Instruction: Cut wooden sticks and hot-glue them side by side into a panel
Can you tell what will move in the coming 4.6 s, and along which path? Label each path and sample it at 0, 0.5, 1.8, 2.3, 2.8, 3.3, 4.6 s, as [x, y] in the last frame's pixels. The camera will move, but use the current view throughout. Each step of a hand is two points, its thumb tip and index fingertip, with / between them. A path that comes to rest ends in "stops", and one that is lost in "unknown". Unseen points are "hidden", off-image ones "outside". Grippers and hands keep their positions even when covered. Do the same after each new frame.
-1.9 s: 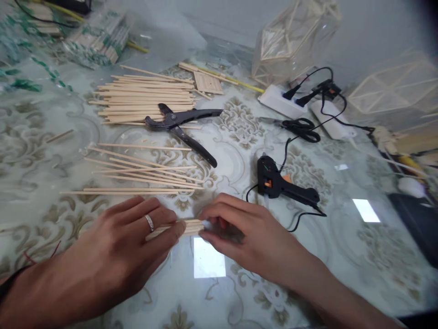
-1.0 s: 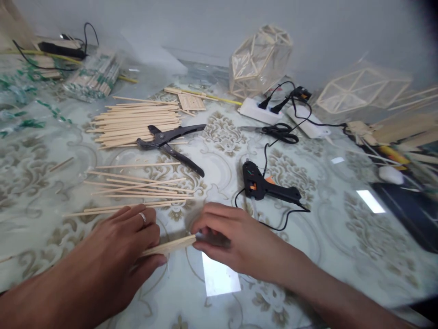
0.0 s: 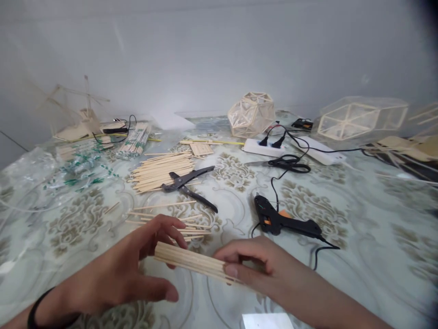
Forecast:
wooden stick panel: [200, 264] [196, 280] [198, 268] [199, 267] [197, 260] [196, 255] [194, 262]
left hand: [173, 293]/[179, 232] [151, 283]/[167, 276] [156, 263]/[160, 274] [159, 270]/[156, 281] [159, 265]/[162, 267] [158, 260]/[163, 260] [157, 270]/[164, 273]
right hand: [219, 264]/[212, 271] [217, 267]/[208, 269] [236, 272]/[229, 269] [231, 268]/[228, 267] [230, 260]/[226, 258] [235, 253]/[227, 248] [229, 258]/[226, 259]

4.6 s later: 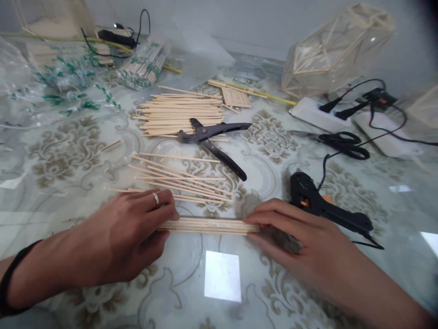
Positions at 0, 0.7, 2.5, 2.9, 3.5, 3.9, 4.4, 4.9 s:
left hand: [162, 226]/[170, 230] [156, 224]/[160, 234] [175, 224]/[187, 231] [180, 227]/[186, 231] unknown
right hand: [252, 231]/[245, 230] [252, 231]/[248, 232] [239, 228]/[233, 234] [235, 233]/[224, 234] [229, 243]/[207, 239] [231, 241]/[206, 238] [229, 238]/[206, 241] [226, 226]/[215, 232]

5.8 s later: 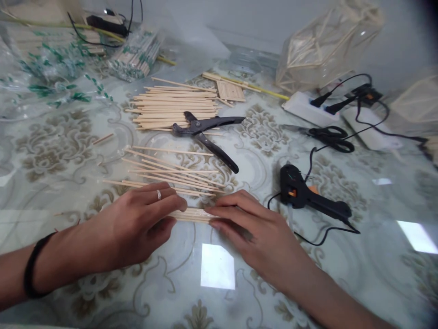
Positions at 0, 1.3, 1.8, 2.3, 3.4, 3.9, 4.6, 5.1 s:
wooden stick panel: [193, 216] [199, 216] [191, 217] [182, 217] [175, 217] [176, 218] [189, 216] [189, 215]
black hot glue gun: [307, 195] [302, 193] [314, 183] [297, 200] hidden [235, 225] [254, 217] [255, 216]
left hand: [171, 212]/[180, 215] [167, 218]/[180, 213] [156, 212]/[156, 219] [149, 213]/[153, 218] [150, 218]/[136, 230] [149, 220]/[141, 231] [154, 217]/[152, 230] [152, 216]/[141, 233]
right hand: [215, 218]/[205, 215] [312, 191]/[314, 175] [314, 188]/[312, 167] [246, 197]/[261, 175] unknown

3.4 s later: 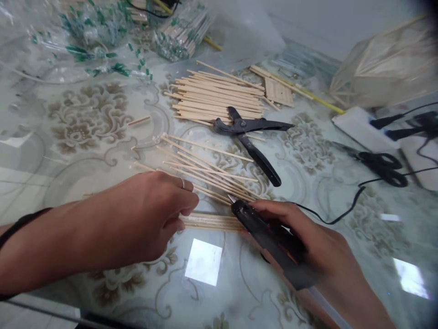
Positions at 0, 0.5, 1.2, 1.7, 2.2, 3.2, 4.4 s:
wooden stick panel: [211, 221] [211, 222] [222, 222] [222, 221] [223, 222] [215, 222] [215, 221]
black hot glue gun: hidden [271, 243] [295, 238] [296, 238] [298, 236] [253, 268] [246, 267]
left hand: [180, 215]/[169, 228] [177, 217]/[172, 229] [185, 215]/[183, 230] [183, 214]/[174, 233] [182, 215]/[175, 233] [185, 218]/[185, 232] [186, 219]/[184, 230]

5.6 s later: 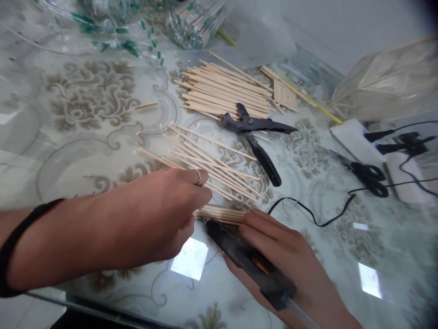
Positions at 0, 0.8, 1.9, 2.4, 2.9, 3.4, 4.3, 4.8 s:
wooden stick panel: [219, 215] [219, 214] [222, 214] [225, 214] [230, 214] [230, 214] [241, 216] [240, 216]
black hot glue gun: [250, 261] [257, 263] [272, 262] [280, 256] [286, 257] [287, 255] [282, 254] [288, 253]
left hand: [190, 209]/[190, 221] [185, 206]/[188, 222] [186, 204]/[184, 222] [188, 204]/[190, 220] [189, 203]/[186, 223] [188, 204]/[188, 219] [231, 214]/[223, 224] [227, 214]/[222, 223]
right hand: [232, 241]/[241, 261] [235, 241]/[250, 262] [246, 242]/[245, 255] [255, 245]/[261, 266] [262, 245]/[267, 271] [257, 247]/[268, 262] [257, 245]/[255, 249] unknown

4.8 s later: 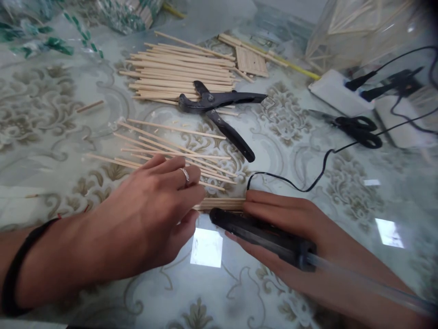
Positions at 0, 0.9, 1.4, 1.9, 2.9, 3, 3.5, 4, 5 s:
wooden stick panel: [207, 204] [208, 204] [210, 204] [211, 203] [227, 205] stops
black hot glue gun: [260, 232] [272, 226] [277, 222] [283, 218] [283, 217] [283, 217] [290, 214] [296, 214] [302, 213]
left hand: [193, 205]/[189, 216] [192, 204]/[189, 215] [194, 203]/[191, 214] [192, 202]/[189, 215] [221, 202]/[216, 214] stops

